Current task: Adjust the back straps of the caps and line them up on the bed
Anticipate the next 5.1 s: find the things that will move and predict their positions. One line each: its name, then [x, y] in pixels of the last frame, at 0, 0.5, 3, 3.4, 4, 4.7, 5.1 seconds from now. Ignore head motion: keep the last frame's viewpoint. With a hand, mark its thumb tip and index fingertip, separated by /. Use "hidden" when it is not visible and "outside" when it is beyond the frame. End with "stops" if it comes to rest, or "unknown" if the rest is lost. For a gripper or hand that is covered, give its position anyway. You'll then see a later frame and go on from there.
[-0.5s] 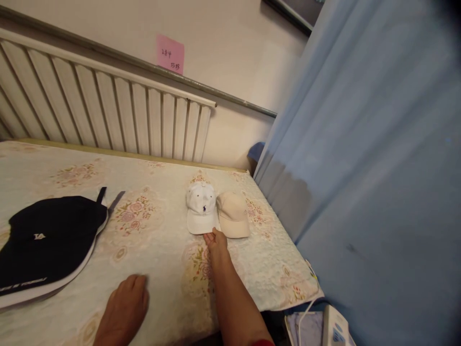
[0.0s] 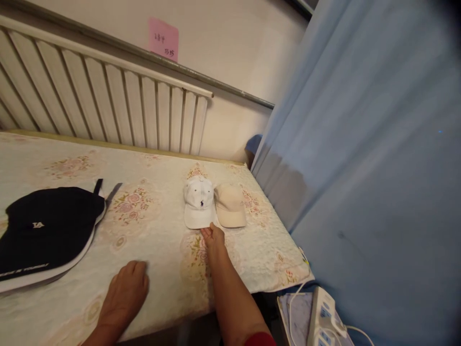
dark navy baseball cap: [46, 230] [46, 230] [46, 230] [46, 230] [43, 231] [71, 193] [136, 250]
right hand: [210, 223]/[210, 223] [210, 232]/[209, 233] [192, 275]/[185, 272] stops

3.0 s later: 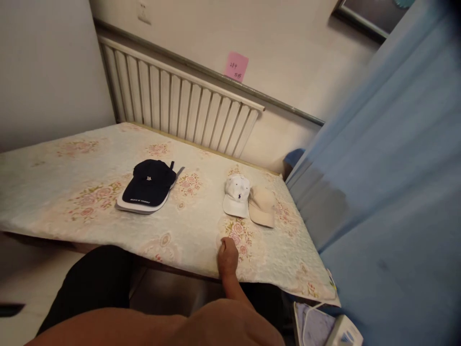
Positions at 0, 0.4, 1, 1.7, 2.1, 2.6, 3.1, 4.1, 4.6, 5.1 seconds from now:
dark navy baseball cap: [150, 183] [150, 183] [149, 182] [170, 162] [192, 212] [200, 219] [201, 219] [205, 219] [206, 220] [207, 229]
right hand: [226, 244]/[220, 240] [225, 245]/[220, 242] [224, 245]/[220, 242] [224, 245]/[219, 243] [225, 245]/[220, 242] [225, 246]/[220, 242] [225, 245]/[220, 242] [223, 246]/[219, 238] [220, 247]/[220, 234] [231, 254]/[227, 238]

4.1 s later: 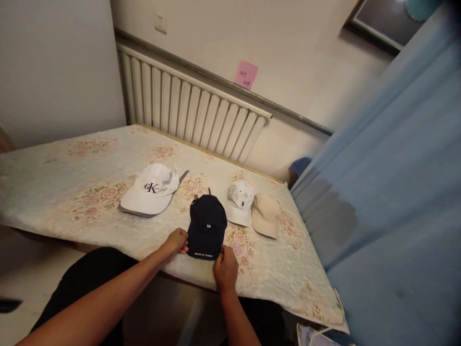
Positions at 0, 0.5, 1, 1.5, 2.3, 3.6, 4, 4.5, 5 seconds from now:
dark navy baseball cap: [207, 226] [208, 227] [209, 237] [212, 246] [206, 242] [202, 245] [198, 240] [195, 221] [187, 199]
left hand: [191, 237]/[187, 235] [192, 237]/[188, 238] [192, 230]/[195, 230] [186, 224]/[189, 220] [189, 216]/[188, 213] [193, 217]/[191, 216] [194, 215]/[195, 214] [190, 204]/[192, 202] [185, 194]/[186, 196]
right hand: [224, 255]/[220, 247] [220, 257]/[222, 242] [232, 265]/[229, 247] [237, 273]/[234, 256] [238, 248]/[238, 248] [213, 212]/[214, 212] [212, 202]/[214, 200] [212, 185]/[213, 181] [211, 190]/[205, 182]

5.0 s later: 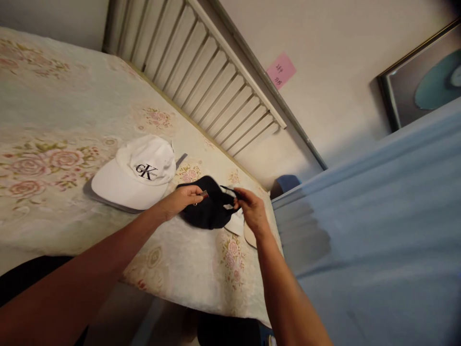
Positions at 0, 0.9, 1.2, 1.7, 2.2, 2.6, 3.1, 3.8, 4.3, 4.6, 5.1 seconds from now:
dark navy baseball cap: [207, 207] [198, 224] [198, 225] [198, 225] [198, 226] [198, 225] stops
left hand: [205, 198]/[202, 199] [208, 216]/[203, 218] [208, 216]/[202, 218] [206, 217]/[204, 215] [206, 219]/[205, 215] [205, 217]/[205, 213] [205, 223]/[204, 215] [205, 216]/[206, 212] [206, 216]/[207, 209] [204, 216]/[206, 214] [204, 210]/[204, 210]
right hand: [239, 203]/[234, 191] [212, 216]/[214, 220] [209, 217]/[213, 222] [209, 215]/[214, 219] [206, 219]/[208, 219] [208, 221]/[206, 215] [205, 220]/[206, 215] [205, 220]/[208, 218] [207, 216]/[210, 216] [204, 219]/[206, 219] [224, 207]/[221, 202]

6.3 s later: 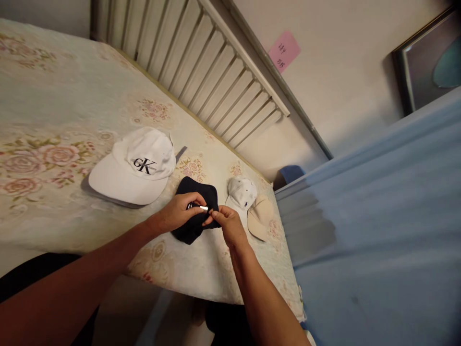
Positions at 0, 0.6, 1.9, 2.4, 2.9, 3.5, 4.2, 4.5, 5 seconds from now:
left hand: [205, 207]/[205, 207] [203, 215]/[205, 213] [204, 217]/[206, 214] [200, 204]/[200, 200] [199, 200]/[202, 202] [200, 202]/[202, 202] [201, 204]/[203, 201] stops
right hand: [212, 211]/[210, 213] [207, 212]/[209, 219] [214, 209]/[209, 216] [233, 216]/[227, 218] [221, 212]/[217, 218] [215, 215]/[213, 223] stops

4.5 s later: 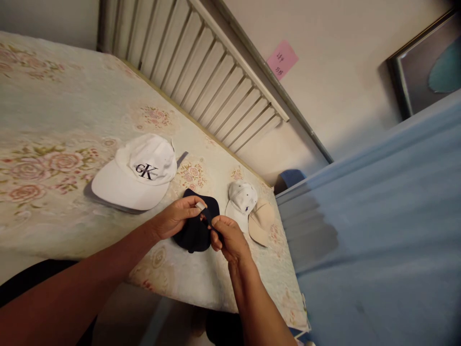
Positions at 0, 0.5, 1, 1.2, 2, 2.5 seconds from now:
right hand: [212, 219]/[212, 227] [213, 220]/[213, 227] [211, 216]/[210, 222] [209, 214]/[210, 219] [210, 215]/[212, 216] [209, 214]/[211, 215]

